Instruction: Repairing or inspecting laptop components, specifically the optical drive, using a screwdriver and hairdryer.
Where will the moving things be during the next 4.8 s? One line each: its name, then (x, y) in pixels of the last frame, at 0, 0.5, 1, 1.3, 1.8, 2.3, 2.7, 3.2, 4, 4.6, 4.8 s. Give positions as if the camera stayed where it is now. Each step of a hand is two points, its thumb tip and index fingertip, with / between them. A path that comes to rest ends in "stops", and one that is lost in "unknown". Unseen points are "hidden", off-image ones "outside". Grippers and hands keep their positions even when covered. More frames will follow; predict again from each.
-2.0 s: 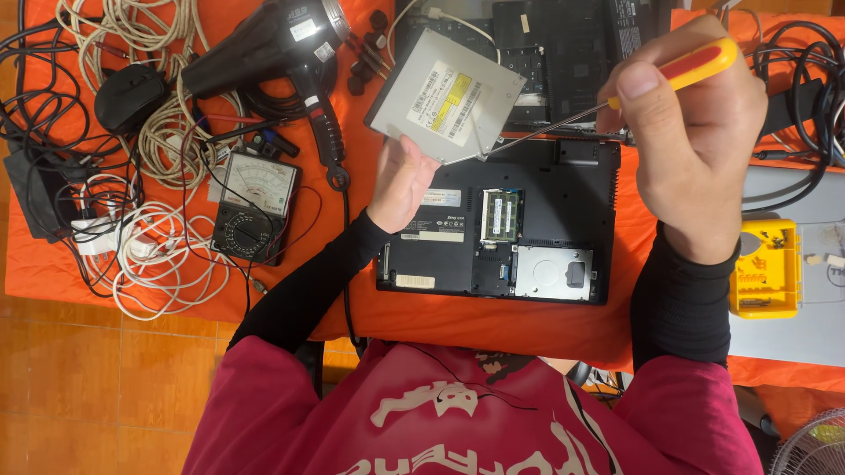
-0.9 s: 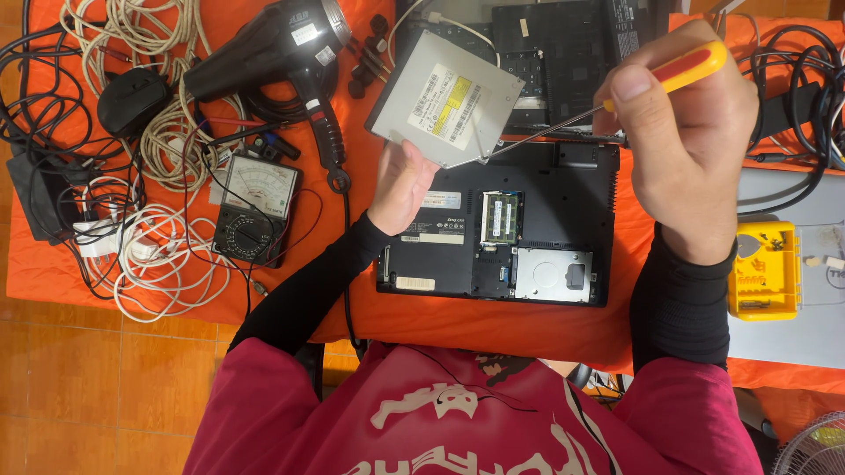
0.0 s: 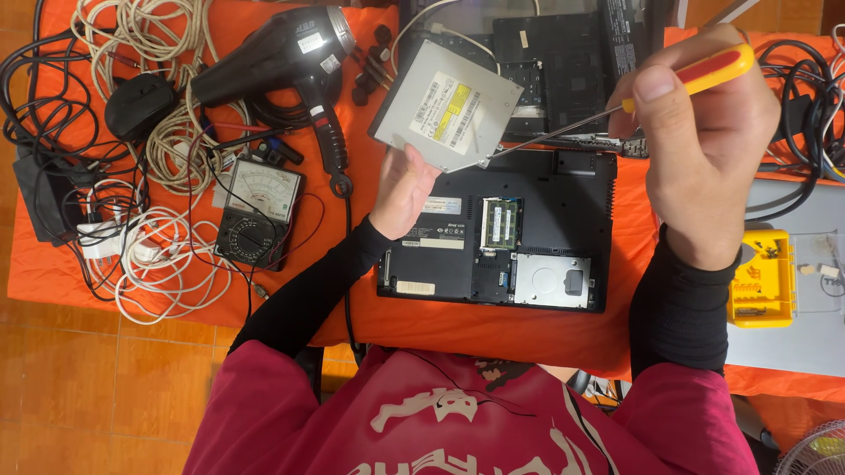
silver laptop optical drive: (446, 108) (446, 107) (446, 108) (446, 109) (446, 107) (446, 106) (446, 106) (447, 103) (449, 102) (450, 117) (470, 127)
yellow and red screwdriver: (626, 107) (626, 107) (624, 107) (623, 107) (623, 107) (619, 106) (618, 105) (611, 104) (663, 60) (701, 138) (701, 185)
left hand: (410, 150)/(436, 117) (410, 150)/(437, 116) (410, 150)/(435, 115) (410, 149)/(437, 115) (411, 148)/(436, 115) (410, 148)/(436, 114) (411, 147)/(436, 115) (410, 148)/(433, 112) (414, 151)/(431, 112) (417, 157)/(449, 123) (432, 162)/(463, 133)
right hand: (653, 74)/(650, 100) (652, 77)/(648, 100) (649, 74)/(648, 99) (647, 75)/(647, 100) (650, 76)/(647, 99) (645, 76)/(642, 99) (641, 75)/(640, 98) (635, 72)/(628, 94) (694, 20)/(675, 57) (756, 127)/(715, 148) (759, 179)/(712, 185)

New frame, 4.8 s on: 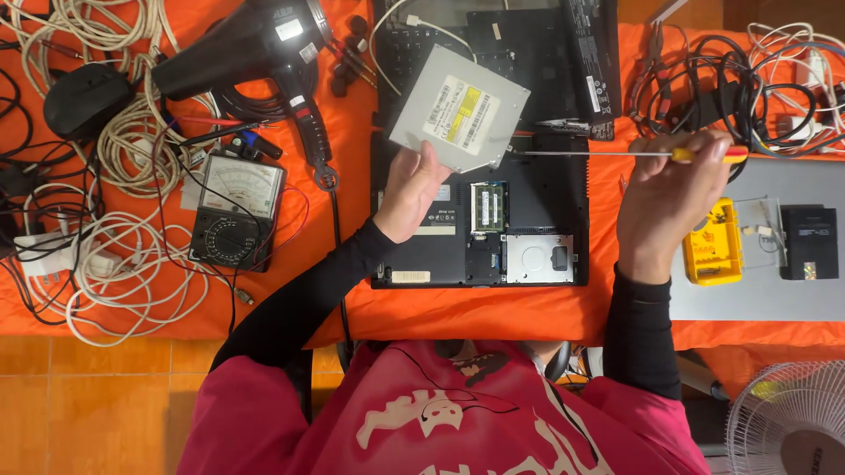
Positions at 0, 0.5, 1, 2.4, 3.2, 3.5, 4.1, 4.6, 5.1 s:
silver laptop optical drive: (459, 110) (458, 111) (460, 113) (457, 114) (455, 114) (453, 117) (459, 114) (456, 107) (438, 98)
yellow and red screwdriver: (676, 154) (653, 158) (633, 159) (637, 169) (634, 178) (634, 181) (638, 183) (626, 167) (574, 138)
left hand: (425, 145)/(450, 117) (430, 154)/(449, 137) (433, 158)/(449, 144) (438, 168)/(448, 153) (442, 169)/(450, 158) (440, 169)/(449, 166) (446, 172)/(450, 170) (438, 161)/(451, 146) (414, 142)/(436, 116)
right hand: (727, 146)/(685, 154) (702, 155)/(662, 168) (679, 150)/(642, 163) (677, 160)/(649, 176) (676, 168)/(653, 182) (676, 172)/(651, 185) (675, 175)/(655, 184) (649, 147)/(658, 151) (556, 118)/(620, 54)

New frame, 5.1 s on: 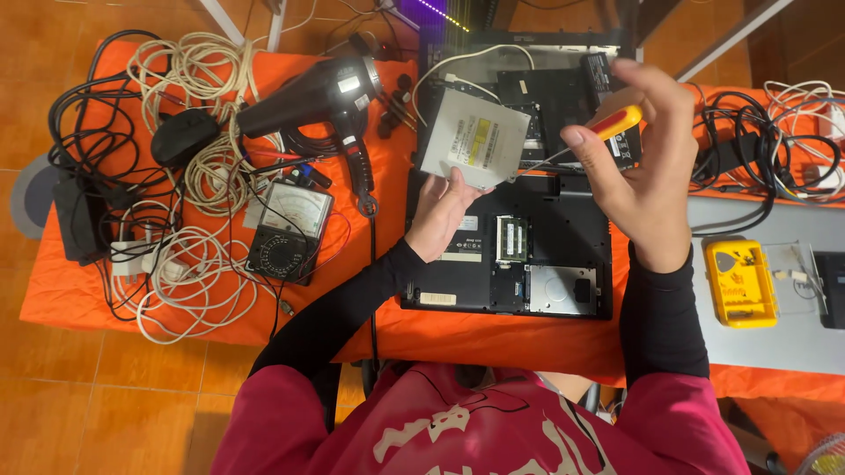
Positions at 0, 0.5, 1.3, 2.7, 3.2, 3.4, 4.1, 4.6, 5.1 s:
yellow and red screwdriver: (584, 139) (573, 131) (581, 130) (602, 128) (600, 133) stops
right hand: (569, 124)/(610, 77) (572, 131)/(590, 73) (585, 131)/(582, 88) (591, 143)/(595, 105) (590, 144)/(595, 112) (598, 141)/(598, 107) (587, 150)/(589, 117) (590, 149)/(592, 111) (594, 148)/(594, 112)

